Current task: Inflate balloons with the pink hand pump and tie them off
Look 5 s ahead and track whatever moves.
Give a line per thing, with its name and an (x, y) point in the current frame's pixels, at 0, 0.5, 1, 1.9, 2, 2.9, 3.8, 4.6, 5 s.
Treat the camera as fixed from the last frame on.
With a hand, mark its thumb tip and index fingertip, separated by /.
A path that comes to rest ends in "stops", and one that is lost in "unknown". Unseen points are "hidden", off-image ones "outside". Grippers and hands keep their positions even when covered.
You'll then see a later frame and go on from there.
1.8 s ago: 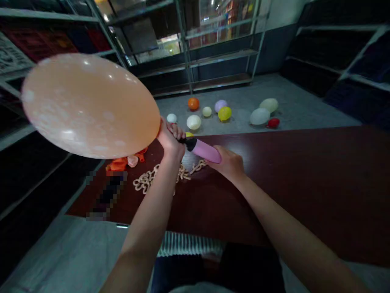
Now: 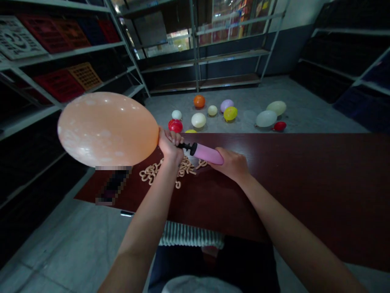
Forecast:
peach printed balloon: (108, 129) (16, 118) (119, 48) (37, 131) (18, 140) (154, 48) outside (121, 24) (120, 81)
pink hand pump: (205, 153) (200, 156) (220, 140) (202, 157) (200, 160) (231, 137) (208, 156) (224, 140) (216, 148)
left hand: (158, 124)/(168, 141) (99, 107)/(117, 133) (169, 56)/(178, 88) (125, 125)/(141, 143) (111, 127)/(129, 145) (209, 81)/(217, 98) (123, 109)/(140, 135) (198, 81)/(205, 102) (183, 105)/(190, 126)
right hand: (210, 161)/(214, 152) (208, 165)/(211, 154) (216, 153)/(221, 147) (207, 165)/(211, 154) (207, 166)/(210, 154) (224, 146)/(230, 143) (213, 162)/(218, 153) (218, 151)/(225, 149) (215, 157)/(221, 151)

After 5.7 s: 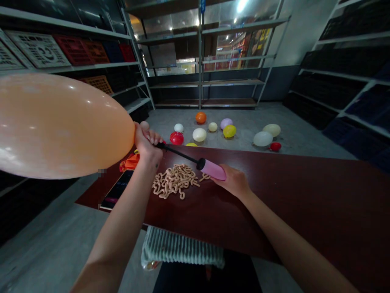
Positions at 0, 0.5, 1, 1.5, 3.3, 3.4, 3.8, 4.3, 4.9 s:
peach printed balloon: (61, 126) (136, 69) (154, 100) (81, 121) hidden (7, 153) (72, 63) (87, 105) (98, 133)
pink hand pump: (210, 168) (223, 158) (223, 161) (212, 169) (213, 167) (214, 171) (224, 161) (227, 159) (216, 168)
left hand: (134, 121)/(147, 140) (181, 93)/(186, 111) (200, 121)/(204, 136) (153, 128)/(160, 144) unknown
right hand: (214, 177)/(217, 168) (220, 168)/(226, 164) (219, 169)/(226, 164) (216, 178)/(220, 169) (219, 174)/(222, 165) (221, 174)/(222, 164) (225, 170)/(228, 164) (228, 167)/(233, 162) (224, 174)/(226, 166)

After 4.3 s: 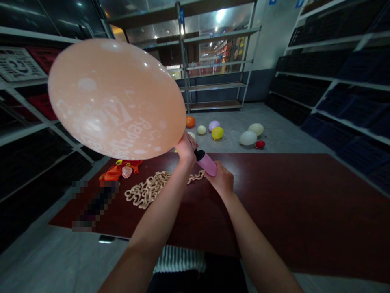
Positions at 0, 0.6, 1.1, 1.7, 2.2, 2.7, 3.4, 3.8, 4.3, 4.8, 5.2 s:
peach printed balloon: (45, 125) (63, 151) (25, 100) (121, 99) (93, 149) (3, 113) (125, 109) (95, 147) (8, 129) (111, 85) (108, 126)
pink hand pump: (206, 163) (193, 173) (192, 171) (201, 165) (190, 173) (187, 174) (199, 166) (190, 174) (186, 175) (202, 165) (196, 169)
right hand: (207, 171)/(212, 165) (203, 178)/(205, 170) (200, 179)/(203, 170) (202, 175)/(208, 168) (200, 179)/(203, 173) (196, 182)/(199, 174) (201, 175)/(205, 169) (198, 180)/(201, 173) (197, 181)/(198, 174) (203, 176)/(208, 169) (201, 177)/(204, 170)

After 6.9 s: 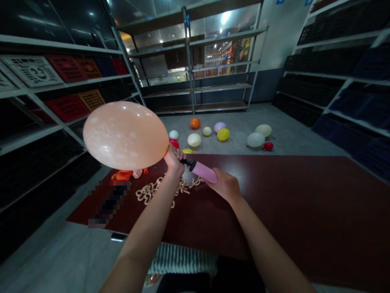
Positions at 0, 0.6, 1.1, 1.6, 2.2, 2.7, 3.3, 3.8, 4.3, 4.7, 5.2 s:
peach printed balloon: (126, 136) (40, 148) (118, 76) (123, 128) (45, 154) (97, 82) (122, 135) (70, 162) (78, 98) (133, 105) (85, 146)
pink hand pump: (204, 172) (197, 177) (211, 166) (204, 170) (196, 178) (208, 167) (202, 171) (195, 180) (205, 169) (211, 165) (198, 175)
left hand: (171, 140)/(174, 154) (126, 140)/(130, 157) (181, 113)/(185, 135) (173, 138)/(175, 152) (127, 146)/(130, 161) (169, 109)/(175, 131) (170, 138)/(175, 154) (134, 152)/(135, 165) (153, 115)/(160, 134) (189, 128)/(191, 142) (151, 146)/(154, 157)
right hand: (207, 180)/(210, 175) (205, 185)/(206, 177) (211, 177)/(214, 171) (207, 178)/(211, 174) (204, 185)/(207, 178) (210, 178)/(213, 171) (207, 178)/(210, 172) (206, 184)/(205, 177) (208, 178)/(211, 171) (212, 174)/(216, 168) (205, 182)/(209, 174)

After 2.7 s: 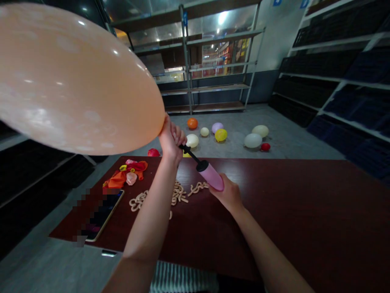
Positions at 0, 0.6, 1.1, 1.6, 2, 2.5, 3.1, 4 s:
peach printed balloon: (79, 80) (113, 140) (51, 172) (55, 99) (125, 106) (69, 153) (19, 78) (97, 135)
pink hand pump: (209, 174) (203, 177) (195, 187) (206, 176) (212, 171) (198, 182) (204, 178) (203, 177)
left hand: (166, 111)/(172, 136) (168, 142)/(173, 160) (128, 158)/(129, 173) (149, 117)/(156, 139) (188, 131)/(191, 147) (147, 151)/(149, 164) (134, 109)/(141, 133) (159, 140)/(160, 153)
right hand: (210, 184)/(214, 177) (207, 185)/(211, 177) (206, 191)/(205, 183) (209, 185)/(212, 177) (212, 180)/(217, 173) (205, 188)/(209, 180) (206, 187)/(209, 178) (207, 184)/(211, 175)

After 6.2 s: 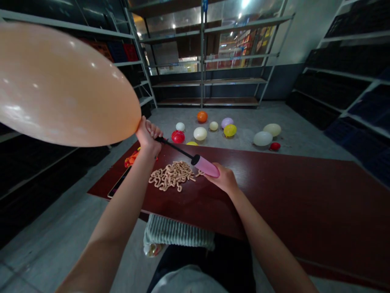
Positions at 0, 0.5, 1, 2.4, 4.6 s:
peach printed balloon: (66, 86) (156, 92) (118, 129) (143, 118) (57, 135)
pink hand pump: (204, 164) (212, 160) (202, 164) (208, 159) (203, 166)
left hand: (145, 116)/(147, 131) (194, 123)/(195, 137) (168, 136)/(168, 145) (182, 131)/(184, 141) (137, 119)/(144, 139)
right hand: (206, 174)/(209, 166) (210, 168)/(216, 163) (206, 172)/(210, 164) (210, 167)/(216, 160) (209, 173)/(214, 164)

